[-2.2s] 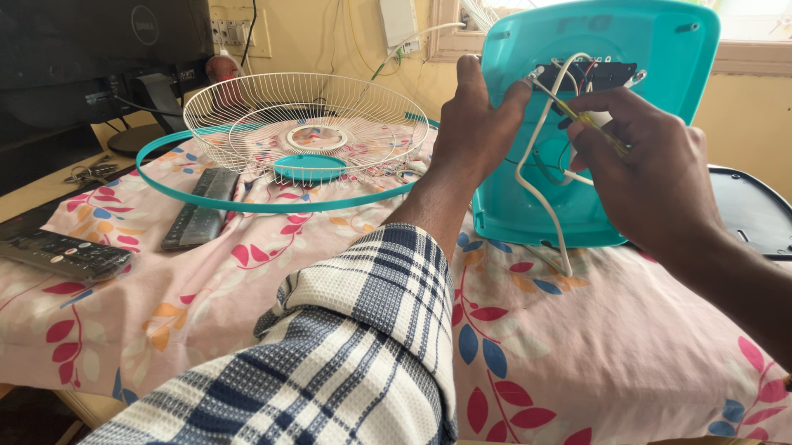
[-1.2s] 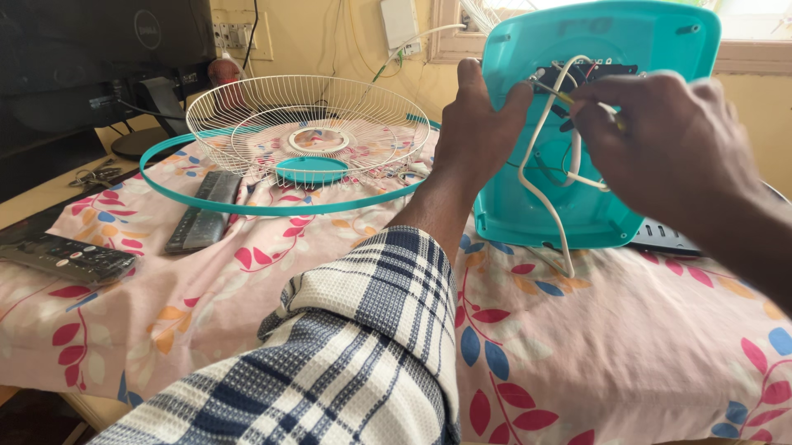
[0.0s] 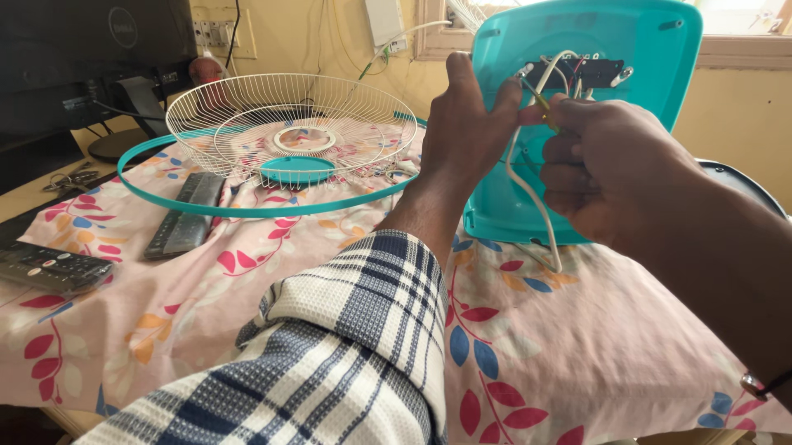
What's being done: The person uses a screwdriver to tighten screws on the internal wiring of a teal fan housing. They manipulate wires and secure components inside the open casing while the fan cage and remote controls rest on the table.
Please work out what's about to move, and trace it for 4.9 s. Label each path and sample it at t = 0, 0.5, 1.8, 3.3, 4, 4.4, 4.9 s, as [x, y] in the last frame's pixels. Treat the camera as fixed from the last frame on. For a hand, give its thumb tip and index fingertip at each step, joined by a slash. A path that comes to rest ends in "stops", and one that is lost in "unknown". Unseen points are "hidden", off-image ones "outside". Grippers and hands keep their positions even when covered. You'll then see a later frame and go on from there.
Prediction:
yellow-handled screwdriver: [546, 110] [552, 109] [546, 113] [626, 258] [618, 260] [618, 227] [649, 218]
left hand: [517, 80]/[473, 66] [512, 83]/[475, 74] [517, 80]/[478, 73] [477, 195]/[447, 174] [351, 235]/[370, 214] [416, 201]/[419, 183] [588, 111]/[509, 20]
right hand: [559, 103]/[531, 122] [574, 106]/[535, 107] [553, 103]/[532, 117] [613, 269]/[605, 252] [611, 271]/[618, 265] [630, 243]/[625, 236] [656, 245]/[651, 208]

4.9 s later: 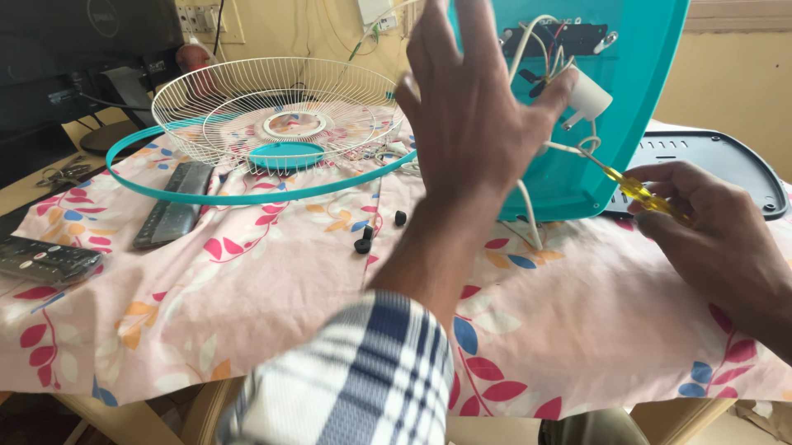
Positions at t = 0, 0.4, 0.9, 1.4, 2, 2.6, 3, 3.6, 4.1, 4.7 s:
yellow-handled screwdriver: [632, 188] [628, 184] [630, 175] [633, 179] [629, 179] [634, 178] [631, 160] [620, 165] [616, 165] [592, 157]
white cylindrical capacitor: [588, 95] [590, 93] [586, 91] [594, 90] [584, 85] [579, 88] [576, 86] [572, 84] stops
left hand: [566, 79]/outside [587, 92]/outside [594, 82]/outside [584, 101]/[596, 54] [576, 102]/[580, 46] [569, 106]/outside [568, 105]/outside [567, 101]/[555, 2] [562, 104]/[552, 5] [562, 100]/[548, 20]
right hand: [639, 214]/[635, 178] [638, 211]/[630, 171] [638, 199]/[635, 170] [638, 202]/[638, 176] [639, 203]/[632, 177] [641, 198]/[636, 176] [639, 181]/[629, 147] [626, 183]/[622, 157] [626, 177]/[621, 147] [603, 156]/[597, 153]

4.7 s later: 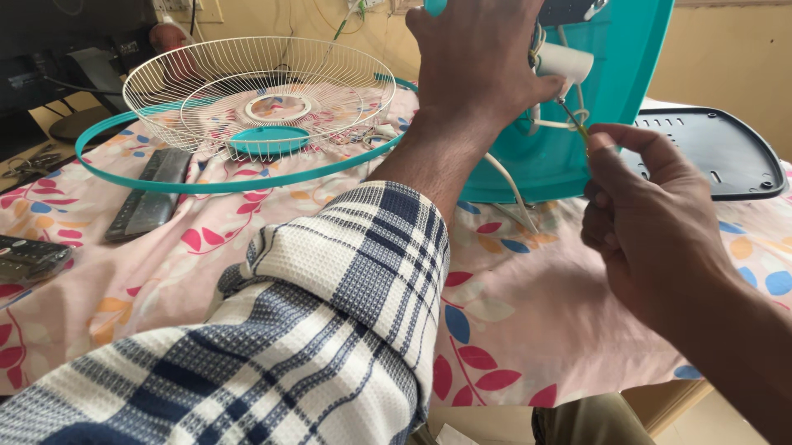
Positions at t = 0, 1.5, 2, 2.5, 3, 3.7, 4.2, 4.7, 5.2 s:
yellow-handled screwdriver: [588, 142] [603, 166] [581, 158] [594, 166] [589, 163] [593, 164] [585, 160] [591, 157] [602, 164]
right hand: [599, 142]/[592, 138] [594, 140]/[585, 157] [595, 136]/[582, 139] [591, 142]/[586, 148] [598, 137]/[582, 159] [594, 135]/[581, 152] [591, 131]/[569, 154] [618, 125]/[586, 156] [601, 139]/[591, 158]

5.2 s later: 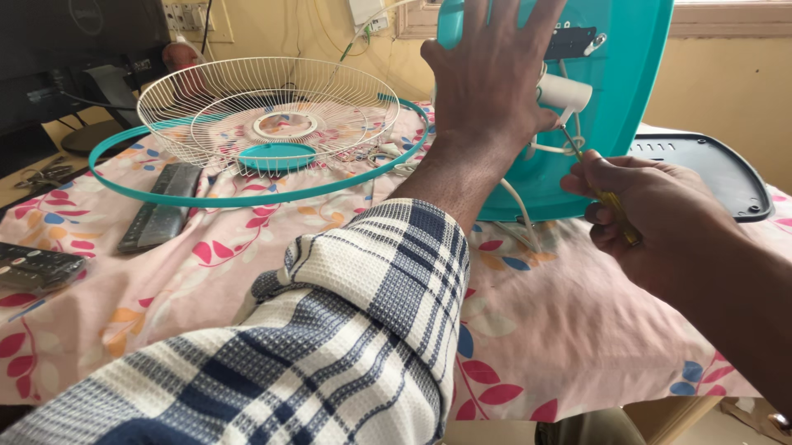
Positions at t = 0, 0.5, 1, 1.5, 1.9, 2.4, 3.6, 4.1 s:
left hand: [551, 112]/outside [553, 115]/outside [553, 112]/outside [552, 116]/outside [551, 112]/outside [543, 108]/outside [557, 107]/[548, 78] [550, 109]/[532, 85]
right hand: [597, 160]/[588, 178] [602, 155]/[577, 166] [585, 149]/[578, 173] [603, 145]/[606, 149] [589, 159]/[583, 169] [596, 141]/[566, 157] [609, 154]/[585, 173] [584, 171]/[593, 154]

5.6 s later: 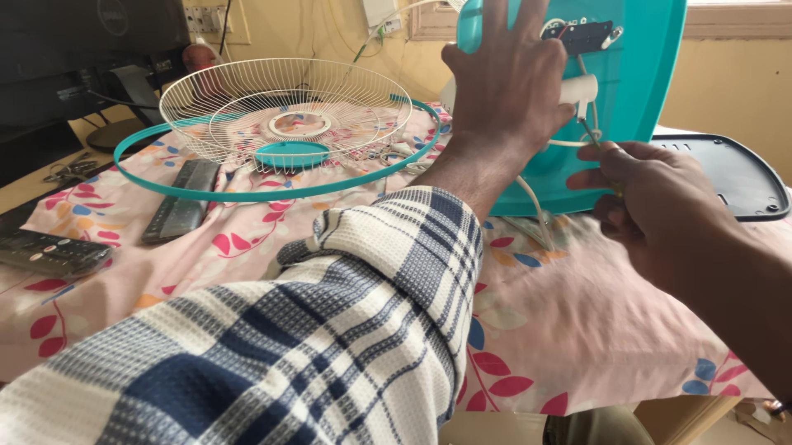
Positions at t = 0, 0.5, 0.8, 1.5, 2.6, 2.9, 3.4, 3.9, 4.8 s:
yellow-handled screwdriver: [608, 168] [604, 154] [606, 160] [612, 177] [591, 163] [594, 158] [601, 158] [592, 158] [603, 180]
left hand: [563, 104]/[537, 81] [565, 105]/[549, 83] [573, 104]/[552, 81] [578, 86]/[558, 51] [568, 103]/[536, 43] [566, 103]/[546, 23] [567, 106]/[547, 20] [568, 105]/[541, 34] [559, 105]/[547, 14]
right hand: [609, 150]/[583, 158] [594, 153]/[590, 155] [605, 138]/[568, 146] [607, 157]/[605, 159] [592, 144]/[575, 164] [608, 147]/[614, 156] [604, 163]/[602, 169] [594, 157]/[577, 174] [594, 158]/[590, 165]

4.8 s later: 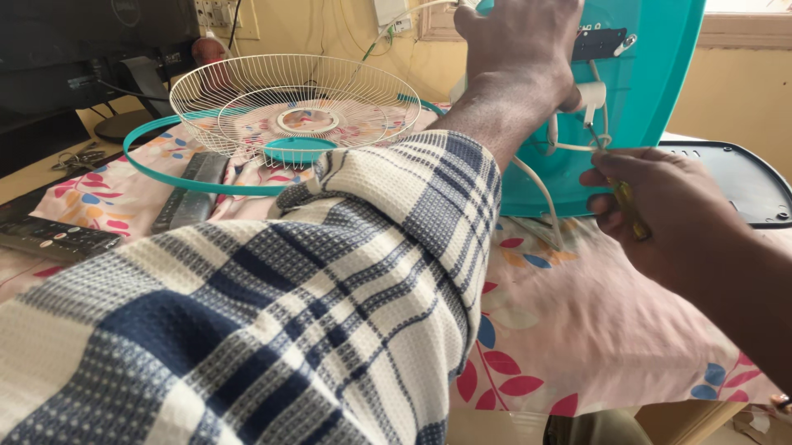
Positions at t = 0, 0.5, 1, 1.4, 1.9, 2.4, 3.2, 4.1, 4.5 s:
yellow-handled screwdriver: [616, 182] [605, 149] [609, 167] [615, 176] [627, 161] [617, 165] [623, 174] [609, 151] [612, 157]
left hand: [574, 104]/[566, 10] [572, 102]/[561, 19] [568, 99]/[561, 12] [574, 102]/[565, 3] [570, 106]/[561, 16] [570, 104]/[549, 48] [574, 109]/[559, 34] [570, 82]/[557, 52] [570, 79]/[560, 47]
right hand: [608, 159]/[603, 166] [602, 161]/[585, 173] [610, 142]/[598, 160] [607, 150]/[599, 165] [628, 177]/[618, 159] [620, 180]/[610, 168] [612, 185]/[611, 140] [616, 147]/[583, 140] [629, 142]/[590, 141]

